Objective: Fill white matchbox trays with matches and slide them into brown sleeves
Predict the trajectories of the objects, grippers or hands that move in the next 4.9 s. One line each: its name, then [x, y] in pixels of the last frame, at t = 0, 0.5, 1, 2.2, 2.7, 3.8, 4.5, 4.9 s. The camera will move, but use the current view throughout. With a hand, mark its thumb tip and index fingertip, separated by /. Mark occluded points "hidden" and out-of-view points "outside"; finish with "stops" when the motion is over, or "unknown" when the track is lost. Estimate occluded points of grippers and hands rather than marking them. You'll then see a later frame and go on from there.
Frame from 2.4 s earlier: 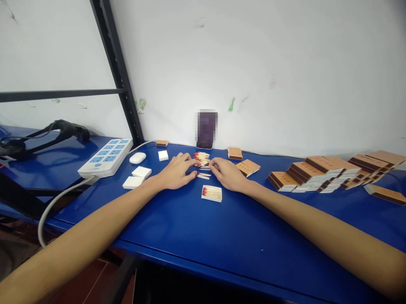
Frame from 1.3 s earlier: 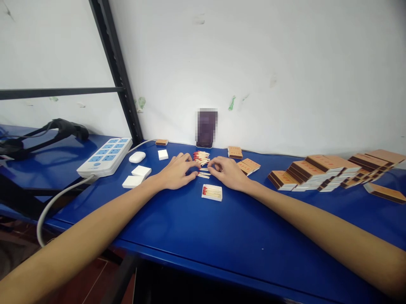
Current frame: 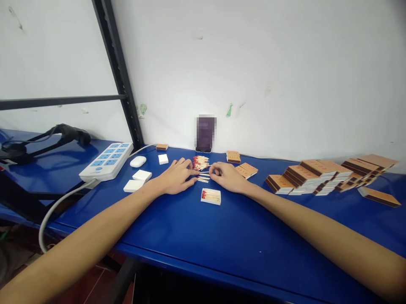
left hand: [199, 179]/[202, 175] [199, 179]/[202, 175] [201, 181]/[201, 174] [202, 183]/[202, 178] [192, 172]/[198, 170] [194, 172]/[198, 167] [197, 175]/[200, 174] [198, 175]/[200, 174]
right hand: [213, 175]/[211, 176] [212, 174]/[211, 177] [212, 174]/[212, 177] [213, 172]/[214, 176] [214, 174]/[208, 173] [211, 170]/[206, 170] [203, 169]/[200, 171] [203, 169]/[199, 171]

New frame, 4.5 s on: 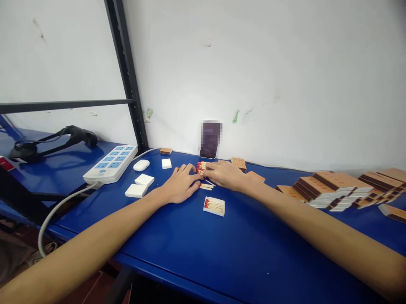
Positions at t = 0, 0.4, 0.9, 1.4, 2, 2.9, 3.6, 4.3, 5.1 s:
right hand: [207, 175]/[203, 177] [207, 175]/[202, 177] [218, 176]/[216, 175] [216, 181]/[214, 183] [215, 181]/[212, 183] [218, 180]/[214, 184] [223, 179]/[217, 180] [218, 180]/[213, 181] [217, 184]/[215, 185]

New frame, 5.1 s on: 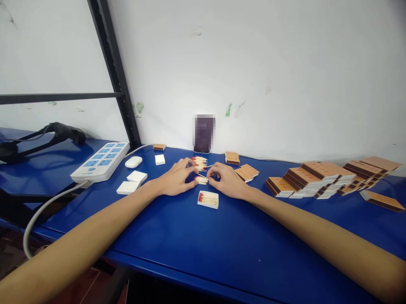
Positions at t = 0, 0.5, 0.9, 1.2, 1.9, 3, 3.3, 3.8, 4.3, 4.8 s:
small bunch of red-tipped matches: [202, 180] [202, 181] [201, 181] [201, 180] [202, 181] [207, 197] [207, 197] hidden hidden hidden
left hand: [199, 182]/[200, 176] [199, 182]/[197, 179] [200, 181]/[195, 182] [200, 181]/[196, 181] [201, 182]/[195, 179] [203, 209]/[203, 196] [202, 209]/[204, 196] [201, 208]/[205, 198] [201, 194]/[204, 186] [192, 178]/[193, 170]
right hand: [211, 179]/[209, 180] [209, 178]/[208, 181] [203, 182]/[200, 180] [203, 181]/[201, 182] [207, 183]/[209, 184] [218, 196]/[218, 204] [216, 197]/[219, 206] [215, 199]/[217, 200] [212, 189]/[216, 193] [212, 174]/[207, 169]

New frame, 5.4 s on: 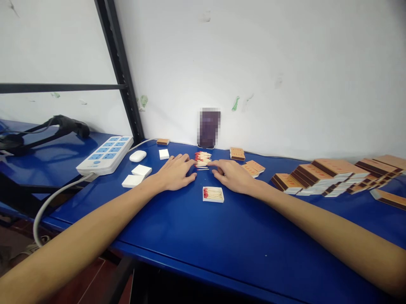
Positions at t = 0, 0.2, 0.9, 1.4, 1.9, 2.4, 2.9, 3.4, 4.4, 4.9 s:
left hand: [197, 173]/[197, 166] [197, 174]/[197, 168] [197, 175]/[197, 167] [198, 175]/[196, 165] [197, 174]/[196, 164] [198, 175]/[198, 165] [197, 175]/[198, 166] [199, 177]/[198, 170] [197, 172]/[198, 172] [202, 175]/[201, 176]
right hand: [214, 171]/[207, 166] [213, 171]/[206, 168] [215, 169]/[209, 163] [214, 171]/[208, 166] [214, 171]/[207, 167] [215, 171]/[205, 165] [214, 172]/[205, 165] [214, 171]/[206, 168] [211, 173]/[206, 173] [209, 176]/[208, 178]

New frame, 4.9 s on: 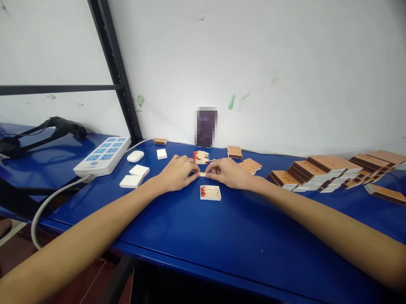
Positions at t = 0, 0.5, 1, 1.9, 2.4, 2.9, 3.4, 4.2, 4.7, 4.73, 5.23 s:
white matchbox tray with matches: [211, 193] [211, 193] [211, 193] [211, 193] [211, 193] [211, 193] [211, 192] [206, 180] [207, 182] [207, 182] hidden
brown matchbox sleeve: [247, 168] [247, 168] [247, 168] hidden hidden hidden [246, 169] [222, 183] [223, 181] [223, 181] [211, 182]
small bunch of red-tipped matches: [202, 175] [204, 177] [205, 177] [209, 178] [209, 190] hidden hidden hidden hidden hidden hidden
left hand: [200, 174]/[198, 175] [203, 176]/[197, 179] [203, 178]/[197, 179] [206, 180]/[201, 182] [201, 176]/[200, 178] [203, 176]/[199, 180] [209, 190]/[203, 186] [205, 186]/[205, 178] [205, 191]/[207, 182] [205, 191]/[207, 182] [210, 194]/[210, 174]
right hand: [207, 175]/[206, 177] [209, 178]/[209, 179] [210, 180]/[211, 181] [217, 182]/[222, 185] [219, 193]/[219, 195] [218, 183]/[218, 185] [245, 165]/[243, 163] [226, 192]/[214, 175] [226, 190]/[213, 176] [226, 191]/[213, 176] [213, 190]/[210, 179]

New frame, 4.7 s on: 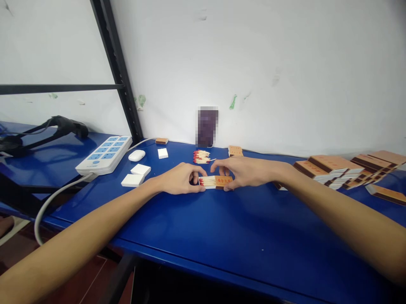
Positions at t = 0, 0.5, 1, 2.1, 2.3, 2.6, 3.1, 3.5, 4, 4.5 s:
brown matchbox sleeve: [224, 181] [212, 181] [245, 159] [289, 175] stops
empty white matchbox tray: [141, 170] [141, 170] [141, 170] [141, 170] [141, 170] [145, 172] [211, 185] [206, 193] stops
left hand: [206, 190]/[208, 181] [211, 193]/[211, 173] [210, 183]/[208, 178] [176, 152]/[172, 156] [155, 152]/[145, 156] [157, 169]/[155, 162] [213, 196]/[208, 184] [210, 183]/[210, 178] [190, 167]/[192, 162] [191, 168]/[193, 162]
right hand: [227, 190]/[214, 175] [214, 189]/[212, 178] [244, 167]/[241, 162] [272, 174]/[263, 162] [258, 172]/[244, 161] [244, 168]/[237, 162] [225, 163]/[220, 160] [210, 165]/[207, 161] [211, 166]/[209, 161] [208, 164]/[209, 164]

